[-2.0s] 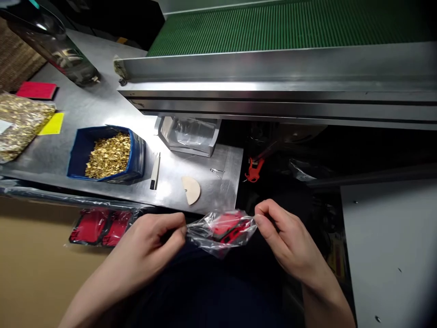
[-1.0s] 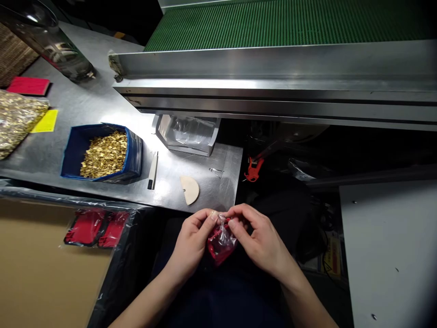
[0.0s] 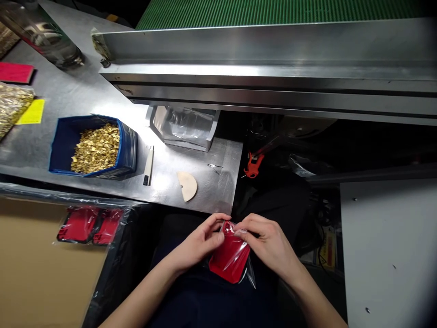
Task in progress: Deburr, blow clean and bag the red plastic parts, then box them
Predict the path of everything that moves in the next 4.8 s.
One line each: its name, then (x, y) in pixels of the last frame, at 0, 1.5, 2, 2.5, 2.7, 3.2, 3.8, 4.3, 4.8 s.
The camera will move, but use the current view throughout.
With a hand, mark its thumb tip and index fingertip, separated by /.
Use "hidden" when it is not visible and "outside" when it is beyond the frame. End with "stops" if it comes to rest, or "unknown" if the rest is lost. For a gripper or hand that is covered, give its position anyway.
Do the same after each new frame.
red plastic part in clear bag: (230, 255) (250, 248) (223, 233) (221, 228) (221, 230) (222, 250) (225, 276) (184, 293) outside
left hand: (227, 240)/(231, 221) (241, 240)/(246, 254) (217, 236)/(212, 271) (218, 227)/(215, 237) (213, 217)/(219, 222) (212, 289)/(216, 220) (221, 284)/(219, 263) (183, 317)/(184, 286) outside
right hand: (240, 231)/(232, 234) (257, 213)/(253, 218) (247, 224)/(247, 233) (240, 234)/(243, 245) (235, 239)/(239, 253) (238, 252)/(238, 265) (224, 256)/(226, 265) (181, 287)/(183, 276) (181, 252)/(187, 257)

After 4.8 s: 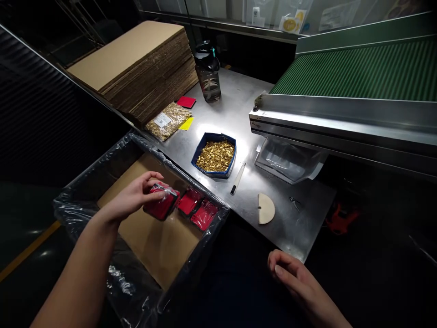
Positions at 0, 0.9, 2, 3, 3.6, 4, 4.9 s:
red plastic part in clear bag: (161, 200) hidden (171, 184) (171, 184) (173, 187) (175, 189) hidden
red plastic part in clear bag: (188, 201) (188, 201) (189, 197) (194, 195) (206, 202) stops
right hand: (274, 265)/(272, 273) (278, 253)/(275, 261) (291, 260)/(288, 268) (291, 256)/(288, 265) (293, 257)/(289, 266) (291, 256)/(288, 265) (367, 269)/(355, 266)

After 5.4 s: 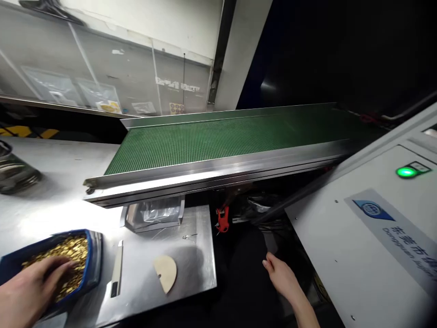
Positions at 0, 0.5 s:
right hand: (266, 261)/(270, 269) (289, 276)/(285, 275)

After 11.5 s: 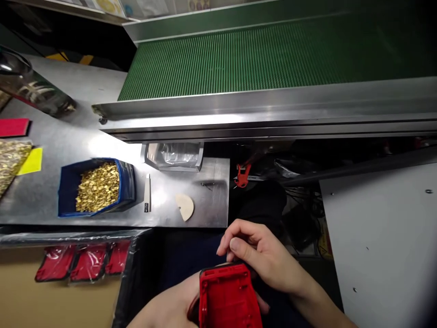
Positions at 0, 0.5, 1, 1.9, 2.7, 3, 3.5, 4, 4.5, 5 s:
red plastic housing with black trim: hidden hidden hidden (231, 287) (217, 287) (214, 276) (214, 270) (218, 275) (217, 281) hidden
small metal clippers: (209, 185) (209, 185) (209, 185) (209, 185) (206, 188) (214, 202) (204, 248) (204, 246) (200, 253) (214, 192)
right hand: (227, 240)/(223, 250) (230, 232)/(227, 262) (237, 229)/(237, 258) (242, 229)/(236, 252) (208, 191)/(208, 186) (220, 206)/(221, 202) (217, 257)/(213, 251) (223, 256)/(216, 247) (219, 255)/(211, 251) (216, 194)/(218, 188)

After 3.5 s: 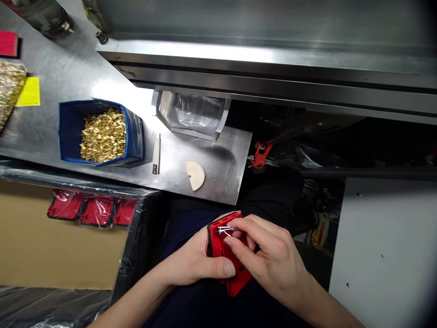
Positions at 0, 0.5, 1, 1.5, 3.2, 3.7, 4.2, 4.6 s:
red plastic housing with black trim: (230, 253) (233, 258) (231, 264) hidden (242, 236) (242, 238) (235, 232) (241, 234)
small metal clippers: (227, 231) (229, 229) (219, 233) (232, 165) (222, 162) stops
left hand: (239, 274)/(243, 247) (230, 263)/(246, 240) (227, 266)/(243, 252) unknown
right hand: (231, 237)/(228, 231) (240, 239)/(234, 228) (234, 236)/(225, 229) (232, 168)/(234, 161) unknown

